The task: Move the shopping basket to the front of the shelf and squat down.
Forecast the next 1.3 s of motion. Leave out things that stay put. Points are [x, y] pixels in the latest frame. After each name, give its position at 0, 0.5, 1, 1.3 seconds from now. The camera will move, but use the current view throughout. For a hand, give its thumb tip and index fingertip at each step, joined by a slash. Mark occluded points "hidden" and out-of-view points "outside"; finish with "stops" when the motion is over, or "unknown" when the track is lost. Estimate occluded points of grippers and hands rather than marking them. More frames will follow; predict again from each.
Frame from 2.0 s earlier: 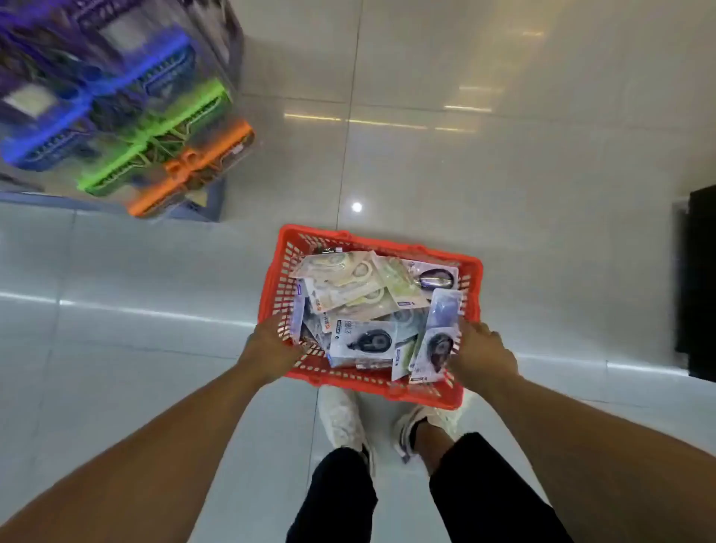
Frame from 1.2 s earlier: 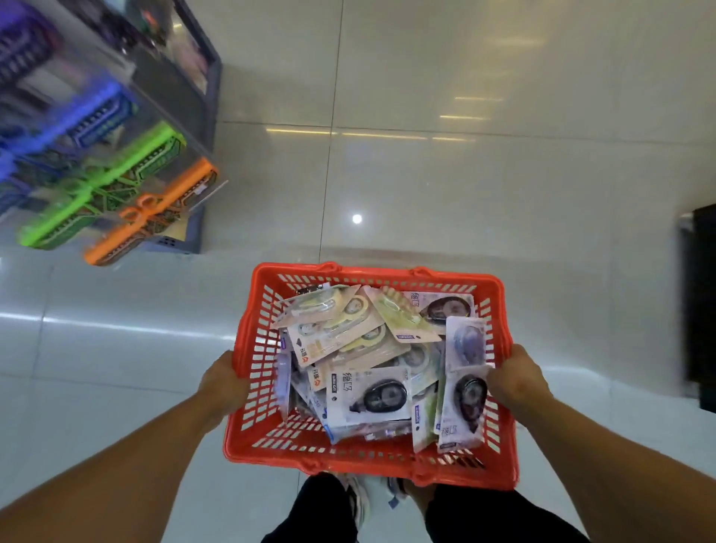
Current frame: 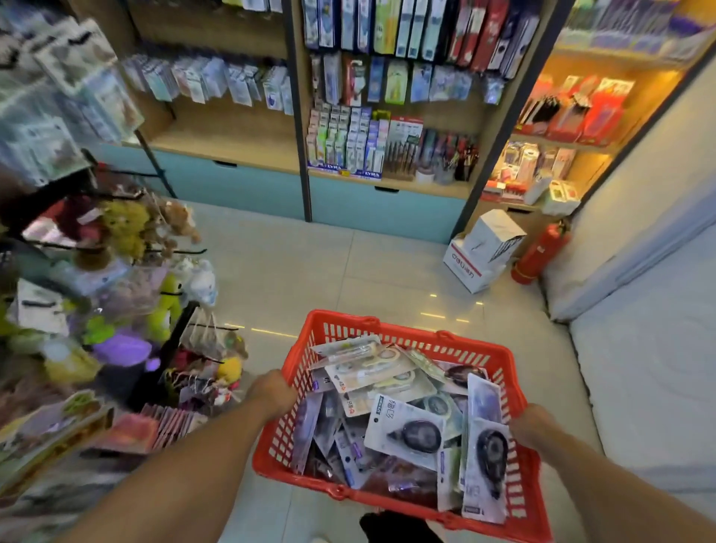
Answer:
red shopping basket: [403, 423] [371, 259] [306, 190] [263, 168]
left hand: [296, 393]/[290, 395] [287, 262]/[279, 267] [235, 206]/[221, 213] [192, 185]/[188, 197]
right hand: [513, 427]/[516, 429] [438, 244]/[443, 246] [356, 166]/[360, 170] [301, 142]/[307, 146]

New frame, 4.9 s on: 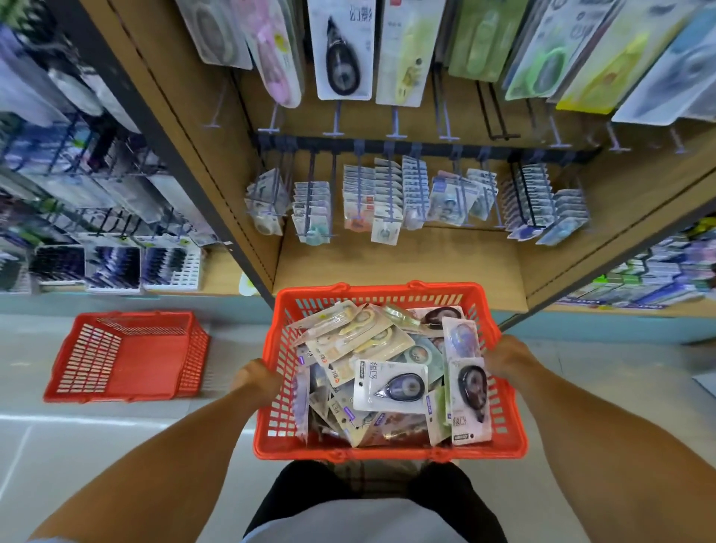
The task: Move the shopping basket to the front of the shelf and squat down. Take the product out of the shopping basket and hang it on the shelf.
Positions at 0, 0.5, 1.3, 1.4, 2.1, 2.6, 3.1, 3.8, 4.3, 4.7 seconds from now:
black correction tape pack (20m): [390, 387] [390, 387] [390, 387] [390, 387] [390, 387] [390, 387] [384, 370] [374, 362] [374, 357] [372, 344]
black correction tape pack (30m): [470, 400] [470, 400] [470, 400] [470, 400] [470, 400] [470, 400] [470, 400] [470, 400] [424, 375] [396, 315]
blue correction tape pack: [461, 338] [461, 338] [461, 338] [461, 338] [461, 338] [461, 338] [461, 338] [461, 338] [424, 345] [395, 347]
left hand: [274, 372]/[266, 376] [307, 363]/[296, 366] [325, 360]/[317, 361] [327, 359]/[319, 360] [345, 356]/[334, 345] [375, 374]/[373, 356] [380, 372]/[379, 366] [380, 369]/[377, 364] [378, 363]/[375, 357] [379, 345]/[377, 338]
right hand: [479, 353]/[494, 360] [467, 355]/[474, 359] [432, 362]/[438, 362] [431, 361]/[437, 361] [426, 349]/[443, 343] [399, 369]/[395, 352] [392, 379]/[386, 353] [418, 365]/[408, 350] [424, 361]/[421, 357] [398, 334]/[394, 326]

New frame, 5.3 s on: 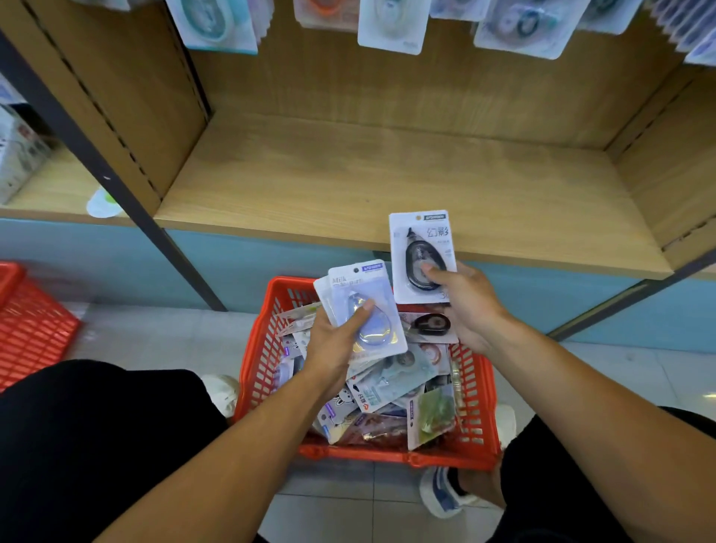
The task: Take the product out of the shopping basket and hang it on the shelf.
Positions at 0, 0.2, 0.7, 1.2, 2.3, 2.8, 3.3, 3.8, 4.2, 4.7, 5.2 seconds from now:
black correction tape pack (20m): [341, 317] [333, 312] [307, 340] hidden hidden hidden hidden hidden hidden hidden hidden
black correction tape pack (30m): [423, 256] [382, 299] [326, 330] [326, 339] [339, 359] [329, 358] [300, 284] [234, 178] outside outside outside
blue correction tape pack: [367, 311] [348, 308] [313, 335] hidden hidden hidden hidden hidden hidden hidden hidden
green correction tape pack: [395, 321] [395, 321] [396, 321] [374, 269] [358, 335] [348, 343] [327, 281] [270, 176] outside outside outside
green correction tape pack: [432, 414] [432, 414] [432, 414] [432, 414] [432, 414] [431, 419] [413, 268] [304, 112] hidden hidden outside
left hand: [373, 308]/[360, 298] [353, 287]/[357, 291] [346, 321]/[314, 317] [342, 328]/[332, 326] [365, 344]/[364, 333] [353, 351]/[341, 328] [339, 291]/[304, 262] [305, 178]/[272, 144] outside outside outside
right hand: [417, 267]/[416, 264] [386, 310]/[381, 301] [406, 339]/[414, 309] [405, 288]/[397, 277] [408, 314]/[400, 297] [438, 399]/[432, 397] [423, 249]/[413, 244] [314, 125]/[332, 82] outside unknown

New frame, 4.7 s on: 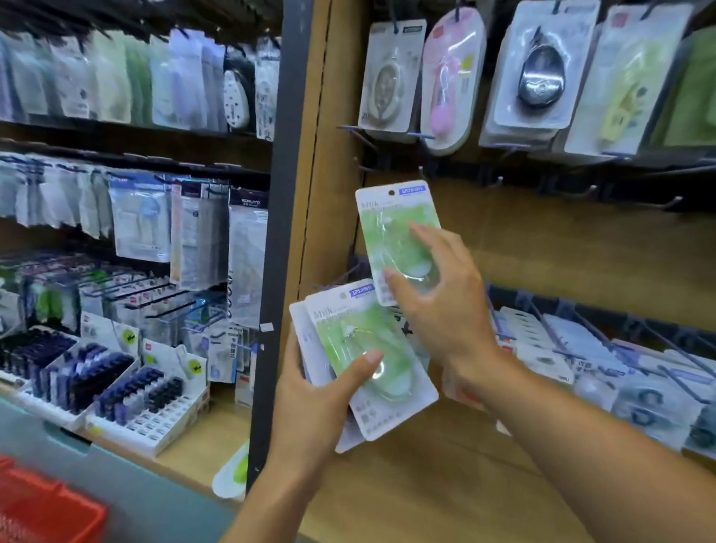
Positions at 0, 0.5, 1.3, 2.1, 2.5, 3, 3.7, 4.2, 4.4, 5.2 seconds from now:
black correction tape pack (30m): [324, 367] [312, 372] [313, 375] [333, 354] [336, 353] [340, 346] [330, 342] [340, 343] [340, 338] [366, 315]
green correction tape pack: [370, 358] [358, 368] [356, 364] [376, 327] [378, 260] [363, 192] [379, 201] [366, 211] stops
green correction tape pack: [402, 242] [362, 207] [356, 213] [323, 235] [323, 235] [323, 235] [323, 235] hidden hidden hidden
left hand: [388, 361]/[342, 318] [362, 373]/[325, 319] [362, 363]/[332, 332] [362, 371]/[343, 338] [337, 361]/[316, 334] [345, 357]/[313, 319] [329, 351]/[303, 319] [354, 351]/[311, 323] [345, 341]/[312, 324] [352, 347]/[335, 315]
right hand: [388, 271]/[409, 225] [354, 229]/[370, 193] [362, 232]/[367, 208] [362, 361]/[381, 311] [362, 289]/[375, 244] [354, 226]/[361, 182] [375, 228]/[373, 194] [366, 230]/[367, 206] [346, 276]/[347, 247] [357, 349]/[376, 301]

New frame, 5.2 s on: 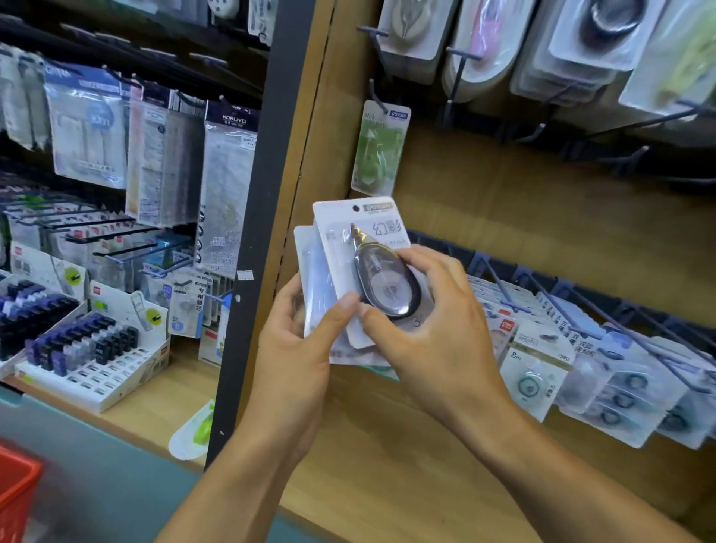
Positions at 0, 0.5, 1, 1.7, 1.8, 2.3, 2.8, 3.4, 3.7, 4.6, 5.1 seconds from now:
black correction tape pack (20m): hidden [356, 292] [346, 281] [343, 286] [343, 286] [343, 284] [341, 284] [315, 277] [306, 270] [302, 261] [305, 262]
black correction tape pack (30m): [375, 269] [444, 163] [431, 166] [430, 166] [439, 155] stops
blue correction tape pack: [324, 293] [387, 298] [381, 294] [378, 294] [381, 291] [387, 279] [374, 135] [364, 125] [363, 126] [364, 148] [373, 133]
left hand: [356, 304]/[334, 267] [384, 309]/[356, 270] [377, 307]/[354, 268] [375, 307]/[353, 270] [379, 303]/[357, 269] [366, 289]/[357, 264] [338, 298]/[326, 271] [310, 293]/[299, 262] [300, 286]/[293, 256] [299, 283]/[283, 244] [304, 285]/[287, 249]
right hand: [363, 307]/[390, 253] [431, 190]/[474, 144] [418, 185]/[440, 155] [437, 175]/[442, 156] [433, 190]/[437, 163] [378, 331]/[394, 263] [364, 178]/[382, 130] [355, 153]/[372, 106] [358, 151]/[376, 108] [359, 169]/[372, 125] [366, 165]/[375, 118]

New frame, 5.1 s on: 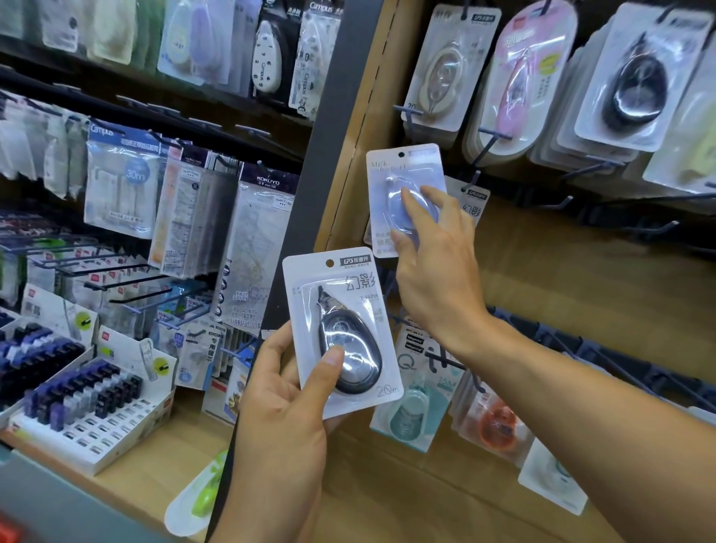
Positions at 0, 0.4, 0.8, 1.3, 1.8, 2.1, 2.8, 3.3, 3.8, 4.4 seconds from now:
black correction tape pack (20m): [342, 333] [350, 336] [350, 339] [420, 349] [492, 270] [487, 228] [458, 221] [461, 219] [459, 223] [453, 222]
left hand: [342, 358]/[323, 317] [348, 363]/[329, 316] [349, 362]/[333, 322] [420, 374]/[398, 329] [475, 286]/[446, 255] [475, 234]/[454, 203] [444, 228]/[424, 203] [450, 221]/[425, 196] [454, 231]/[429, 207] [436, 262]/[423, 231]
right hand: [399, 230]/[409, 187] [395, 219]/[408, 181] [401, 239]/[401, 199] [444, 257]/[433, 246] [523, 299]/[525, 281] [510, 258]/[511, 245] [480, 243]/[483, 233] [486, 240]/[490, 228] [480, 242]/[479, 234] [467, 253]/[466, 250]

